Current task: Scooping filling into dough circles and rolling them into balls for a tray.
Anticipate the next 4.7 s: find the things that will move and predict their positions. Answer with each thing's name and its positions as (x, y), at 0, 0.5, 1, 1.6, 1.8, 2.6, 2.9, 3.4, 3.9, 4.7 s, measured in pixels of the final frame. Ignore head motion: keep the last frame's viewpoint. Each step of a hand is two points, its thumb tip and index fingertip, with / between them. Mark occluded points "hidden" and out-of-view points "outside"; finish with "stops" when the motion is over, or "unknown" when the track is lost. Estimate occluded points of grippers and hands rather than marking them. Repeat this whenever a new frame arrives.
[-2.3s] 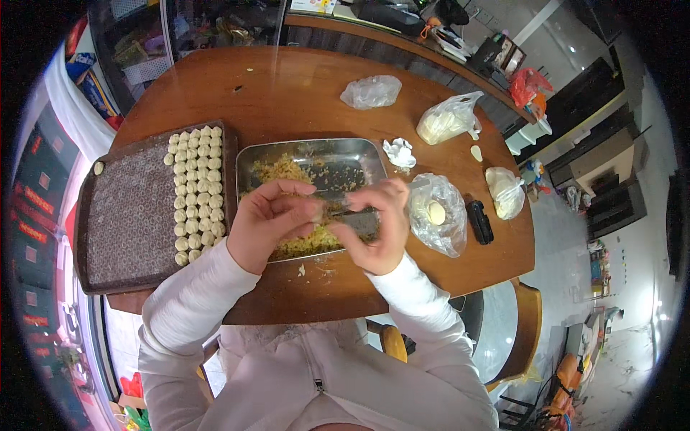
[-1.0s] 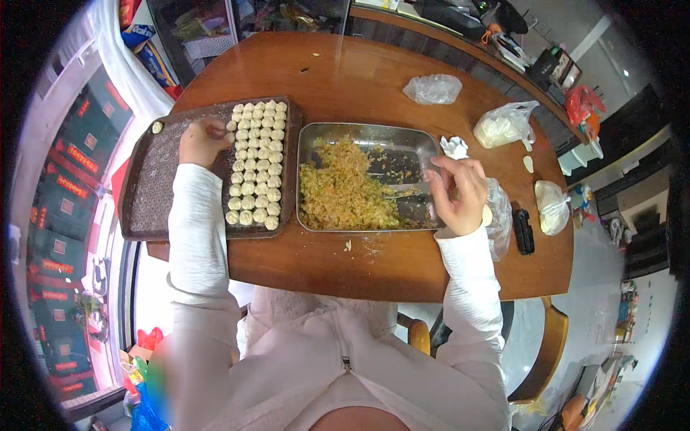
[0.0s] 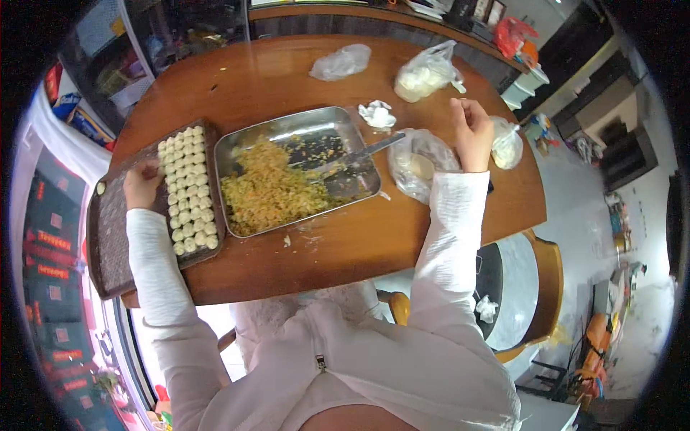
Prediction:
dough wrapper for a dumpling: hidden (420, 167) (421, 167) (321, 150) (299, 164) (298, 172) (299, 180) (306, 184) (301, 189) (282, 174)
left hand: (159, 170)/(154, 164) (159, 170)/(155, 161) (151, 167)/(150, 157) (297, 163)/(300, 144) (287, 163)/(292, 158) (281, 166)/(289, 167) (281, 165)/(292, 166) (283, 173)/(294, 168) (282, 174)/(293, 167) (268, 166)/(271, 154)
right hand: (451, 103)/(452, 108) (419, 170)/(429, 163) (423, 163)/(428, 160) (336, 148)/(332, 129) (314, 163)/(313, 141) (311, 170)/(312, 154) (310, 171)/(310, 161) (316, 170)/(312, 163) (308, 180)/(303, 171) (318, 195)/(316, 193)

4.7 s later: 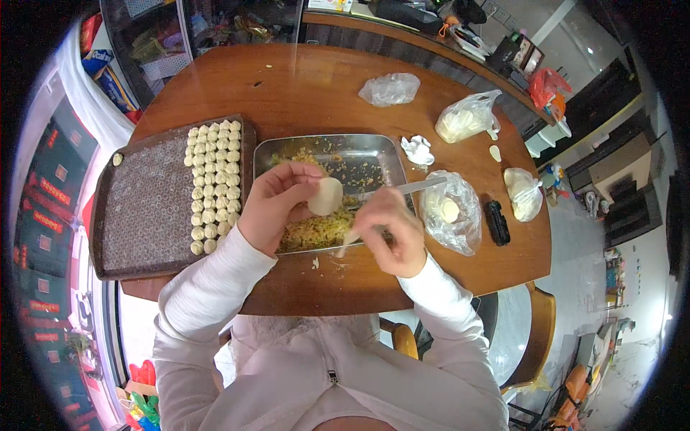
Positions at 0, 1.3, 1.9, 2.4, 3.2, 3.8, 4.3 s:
dough wrapper for a dumpling: (326, 196) (336, 179) (296, 160) (302, 169) (313, 173) (308, 167) (319, 175)
flat round dough wrapper: (347, 242) (344, 256) stops
metal filling knife: (401, 190) (401, 190) (393, 186) (396, 180) (370, 191) (349, 210) (407, 173)
left hand: (313, 185)/(317, 173) (311, 182)/(317, 178) (284, 161)/(291, 154) (288, 165)/(299, 159) (300, 181)/(311, 168) (296, 179)/(308, 164) (303, 187)/(314, 168)
right hand: (362, 227)/(363, 226) (382, 188)/(388, 182) (435, 166)/(433, 166) (421, 167)/(411, 167) (402, 218)/(400, 209) (376, 245)/(364, 241) (431, 189)/(427, 181)

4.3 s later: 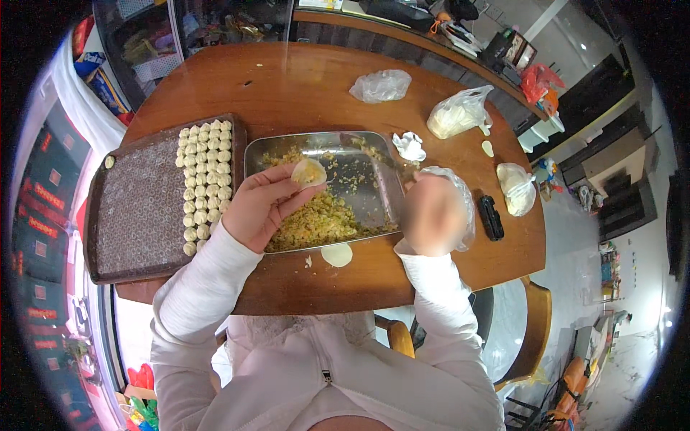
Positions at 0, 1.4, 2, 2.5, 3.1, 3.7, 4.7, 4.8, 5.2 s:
dough wrapper for a dumpling: (308, 173) (290, 165) (286, 160) (296, 164) (294, 164) (301, 170) (328, 194) stops
metal filling knife: (397, 169) (385, 164) (371, 172) (381, 176) (334, 196) (402, 182) (411, 174) stops
left hand: (293, 185)/(304, 166) (272, 165)/(284, 154) (268, 165)/(283, 152) (273, 168)/(285, 159) (274, 166)/(286, 158) (283, 175)/(295, 163) (308, 198)/(320, 188) stops
right hand: (422, 185)/(418, 177) (422, 169)/(414, 162) (401, 173)/(394, 167) (417, 191)/(411, 180) (367, 237)/(359, 231) (435, 162)/(426, 165) (341, 212)/(337, 204) (343, 210)/(340, 202) (349, 199)/(353, 193)

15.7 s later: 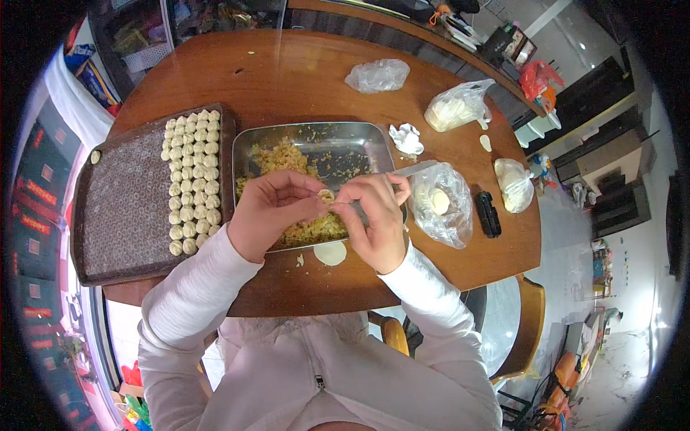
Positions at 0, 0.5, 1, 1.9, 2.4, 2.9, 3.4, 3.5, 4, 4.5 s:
left hand: (317, 201)/(320, 190) (315, 201)/(321, 186) (308, 201)/(316, 182) (303, 198)/(310, 186) (311, 200)/(313, 187) (309, 200)/(315, 185) (312, 204)/(318, 185) (313, 205)/(319, 184) (311, 203)/(317, 181) (310, 209)/(318, 188)

